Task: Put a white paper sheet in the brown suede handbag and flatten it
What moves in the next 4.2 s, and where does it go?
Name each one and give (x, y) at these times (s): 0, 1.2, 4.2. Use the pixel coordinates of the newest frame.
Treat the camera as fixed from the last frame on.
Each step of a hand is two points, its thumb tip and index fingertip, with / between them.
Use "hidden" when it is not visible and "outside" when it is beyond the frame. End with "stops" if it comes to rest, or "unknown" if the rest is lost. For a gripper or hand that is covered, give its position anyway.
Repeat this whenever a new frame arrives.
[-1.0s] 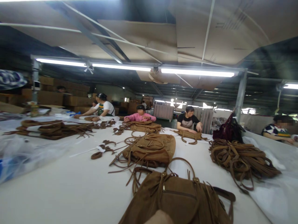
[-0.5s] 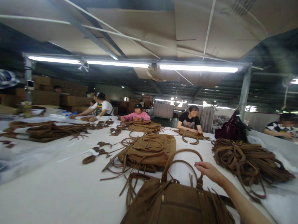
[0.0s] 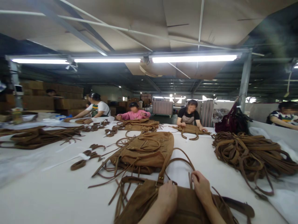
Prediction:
brown suede handbag: (179, 208) (185, 203) (177, 200)
left hand: (176, 200)/(176, 193) (186, 173)/(191, 172) (187, 160)/(187, 164)
right hand: (195, 176)/(192, 177) (201, 164)/(200, 162) (200, 182)/(196, 177)

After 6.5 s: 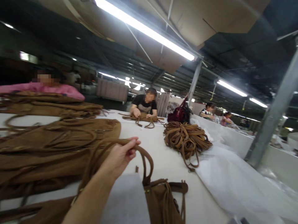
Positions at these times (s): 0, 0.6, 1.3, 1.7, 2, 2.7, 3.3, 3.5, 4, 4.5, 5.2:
white paper strip: hidden hidden (132, 165) (129, 168) (129, 178) (134, 149) (134, 148) (135, 149) (135, 151) (141, 145) (141, 133)

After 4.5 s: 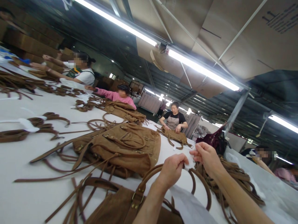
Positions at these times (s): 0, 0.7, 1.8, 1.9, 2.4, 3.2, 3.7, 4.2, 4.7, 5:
brown suede handbag: (133, 210) (148, 222) outside hidden hidden hidden hidden hidden hidden outside
white paper strip: (189, 161) (189, 149) stops
left hand: (182, 163)/(188, 167) (175, 156)/(178, 151) unknown
right hand: (194, 144)/(196, 149) (216, 218)/(207, 186) unknown

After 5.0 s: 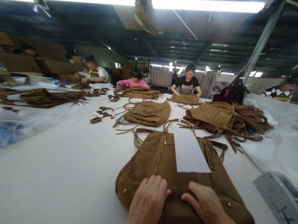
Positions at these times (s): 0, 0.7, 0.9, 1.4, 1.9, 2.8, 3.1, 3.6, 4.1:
brown suede handbag: (179, 173) (180, 166) (180, 163) (175, 158) (172, 155) (171, 155) (172, 156) (173, 157) (174, 161)
left hand: (164, 190)/(164, 191) (176, 174)/(176, 175) (182, 171)/(182, 173) (179, 163)/(176, 166) (177, 159)/(175, 163) (186, 163)/(185, 161) (187, 166)/(186, 163) (187, 174)/(187, 176) (172, 187)/(170, 190)
right hand: (184, 193)/(192, 198) (183, 178)/(185, 180) (184, 172)/(185, 174) (188, 171)/(195, 171) (193, 166)/(201, 164) (195, 161)/(196, 160) (198, 186)/(189, 163) (203, 174)/(199, 175) (211, 195)/(198, 184)

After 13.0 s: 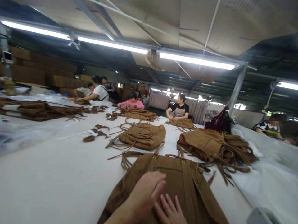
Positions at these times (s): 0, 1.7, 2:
brown suede handbag: (165, 190) (163, 180) (163, 180)
right hand: outside/(156, 203) (174, 152)/(173, 155) (171, 147)/(175, 146)

